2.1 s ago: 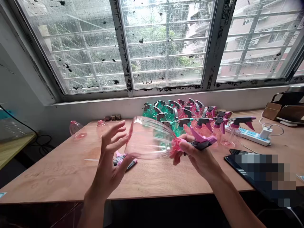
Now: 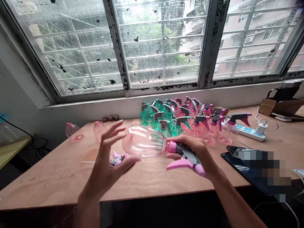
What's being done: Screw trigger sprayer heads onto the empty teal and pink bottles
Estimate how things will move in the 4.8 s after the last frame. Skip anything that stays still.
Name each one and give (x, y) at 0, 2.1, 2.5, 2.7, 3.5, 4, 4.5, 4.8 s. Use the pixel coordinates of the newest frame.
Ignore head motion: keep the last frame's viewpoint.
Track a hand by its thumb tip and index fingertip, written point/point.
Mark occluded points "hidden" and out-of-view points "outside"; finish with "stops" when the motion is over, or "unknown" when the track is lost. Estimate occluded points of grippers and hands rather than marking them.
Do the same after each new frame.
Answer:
clear pink bottle: (144, 142) (143, 121) stops
pink and grey trigger sprayer head: (187, 156) (140, 112) stops
clear pink bottle: (100, 131) (100, 131) (104, 123) (106, 115) (112, 146) (126, 142) (141, 142) (139, 146)
pink and grey trigger sprayer head: (122, 160) (122, 163) (125, 174) (135, 181) (198, 137) (170, 148) (183, 149) (184, 151)
left hand: (138, 156)/(129, 134) (104, 126)/(103, 122) (108, 124)/(109, 121) (104, 114)/(106, 115) (105, 142)/(117, 134) (122, 146)/(121, 126) (140, 160)/(116, 123) (139, 159)/(125, 125)
right hand: (165, 157)/(167, 147) (116, 192)/(117, 164) (125, 178)/(123, 166) (132, 197)/(133, 178) (213, 128)/(204, 130) (164, 151)/(161, 145) (165, 155)/(169, 146) (164, 160)/(169, 148)

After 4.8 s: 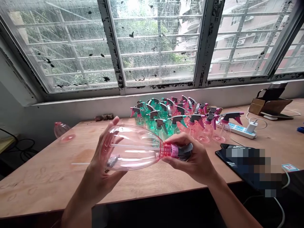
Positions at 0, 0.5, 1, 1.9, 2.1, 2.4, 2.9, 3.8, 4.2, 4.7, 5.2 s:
clear pink bottle: (133, 148) (133, 150) (133, 147) (137, 146) (137, 146) (137, 153) (137, 151) (139, 147) (138, 144) (138, 144) (138, 150)
left hand: (134, 161)/(118, 125) (134, 169)/(113, 124) (132, 162)/(117, 127) (136, 163)/(120, 125) (138, 163)/(104, 123) (135, 166)/(112, 126) (131, 163)/(110, 128) (133, 162)/(110, 127) (136, 158)/(129, 132) (136, 157)/(127, 130) (132, 163)/(113, 128)
right hand: (160, 161)/(165, 148) (161, 164)/(165, 151) (161, 159)/(165, 149) (163, 155)/(168, 146) (164, 155)/(168, 146) (166, 156)/(169, 146) (165, 155)/(169, 150) (165, 156)/(169, 149) (164, 159)/(168, 147) (166, 157)/(170, 145) (164, 165)/(168, 151)

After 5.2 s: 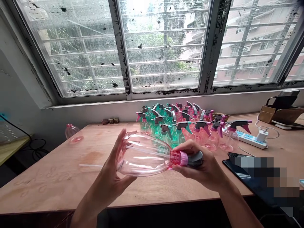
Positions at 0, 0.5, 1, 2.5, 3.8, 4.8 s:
left hand: (139, 166)/(122, 131) (142, 168)/(126, 131) (141, 167)/(122, 132) (147, 174)/(137, 136) (139, 167)/(118, 134) (135, 172)/(117, 133)
right hand: (171, 170)/(174, 157) (173, 170)/(174, 157) (173, 168)/(178, 156) (169, 169)/(175, 156) (171, 162)/(177, 152) (172, 167)/(176, 156)

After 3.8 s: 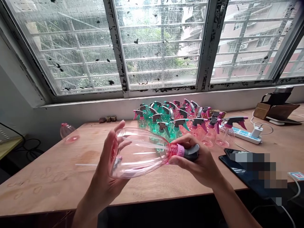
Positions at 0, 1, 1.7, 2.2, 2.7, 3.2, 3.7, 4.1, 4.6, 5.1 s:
clear pink bottle: (140, 153) (139, 152) (138, 155) (140, 153) (139, 156) (140, 154) (141, 155) (141, 151) (142, 141) (135, 144)
pink and grey trigger sprayer head: (188, 153) (189, 155) (186, 155) (187, 154) (185, 155) (188, 153) (189, 153) (187, 153) (185, 159) (174, 159)
left hand: (136, 165)/(112, 133) (131, 171)/(112, 132) (137, 175)/(122, 130) (137, 173)/(120, 130) (135, 170)/(119, 131) (134, 168)/(117, 129) (134, 169)/(115, 131) (131, 159)/(116, 129) (127, 156)/(127, 134) (129, 166)/(119, 135)
right hand: (168, 159)/(173, 149) (169, 165)/(173, 153) (168, 164)/(172, 155) (168, 160)/(171, 153) (169, 162)/(171, 154) (169, 160)/(173, 153) (171, 158)/(174, 152) (168, 160)/(171, 155) (170, 145)/(172, 153) (160, 157)/(159, 158)

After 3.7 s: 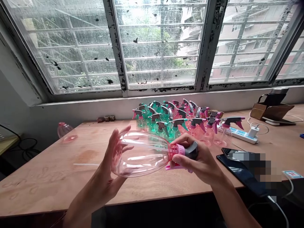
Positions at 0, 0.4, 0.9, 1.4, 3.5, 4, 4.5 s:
clear pink bottle: (141, 154) (141, 150) (144, 140) (136, 143) (140, 133) (140, 131) (140, 131)
pink and grey trigger sprayer head: (189, 151) (187, 152) (186, 157) (175, 158) (142, 119) stops
clear pink bottle: (67, 132) (67, 132) (67, 132) (67, 132) (67, 132) (67, 132) (76, 129)
pink and grey trigger sprayer head: hidden (114, 163) (114, 163) (114, 163) (114, 163) (102, 166) (107, 170)
left hand: (133, 168)/(114, 131) (130, 159)/(116, 128) (127, 155)/(127, 133) (128, 165)/(118, 134) (141, 135)/(140, 132) (89, 118)/(83, 113) (85, 124)/(82, 120)
right hand: (170, 157)/(174, 151) (167, 159)/(170, 154) (169, 145)/(171, 152) (159, 156)/(158, 157) outside/(134, 208) (98, 187)/(100, 163) (93, 204)/(104, 174)

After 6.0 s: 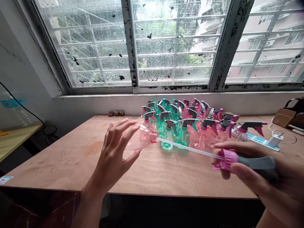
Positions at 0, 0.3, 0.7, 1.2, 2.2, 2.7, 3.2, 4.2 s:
clear pink bottle: (134, 137) (160, 141) (166, 135) (183, 129) (147, 144) (145, 145) (150, 147) (152, 147)
pink and grey trigger sprayer head: (247, 165) (198, 151) (204, 147) (233, 145) (198, 156) (198, 153) (205, 154) (201, 152)
left hand: (138, 144)/(144, 126) (161, 153)/(166, 132) (147, 136)/(145, 121) (151, 140)/(151, 137) (137, 161)/(127, 118) (146, 166)/(123, 117) (143, 178)/(135, 123) (151, 165)/(137, 120)
right hand: (223, 161)/(218, 151) (180, 157)/(181, 139) (187, 147)/(187, 141) (208, 143)/(210, 136) (172, 165)/(178, 150) (174, 164)/(180, 147) (177, 162)/(184, 150) (177, 161)/(183, 146)

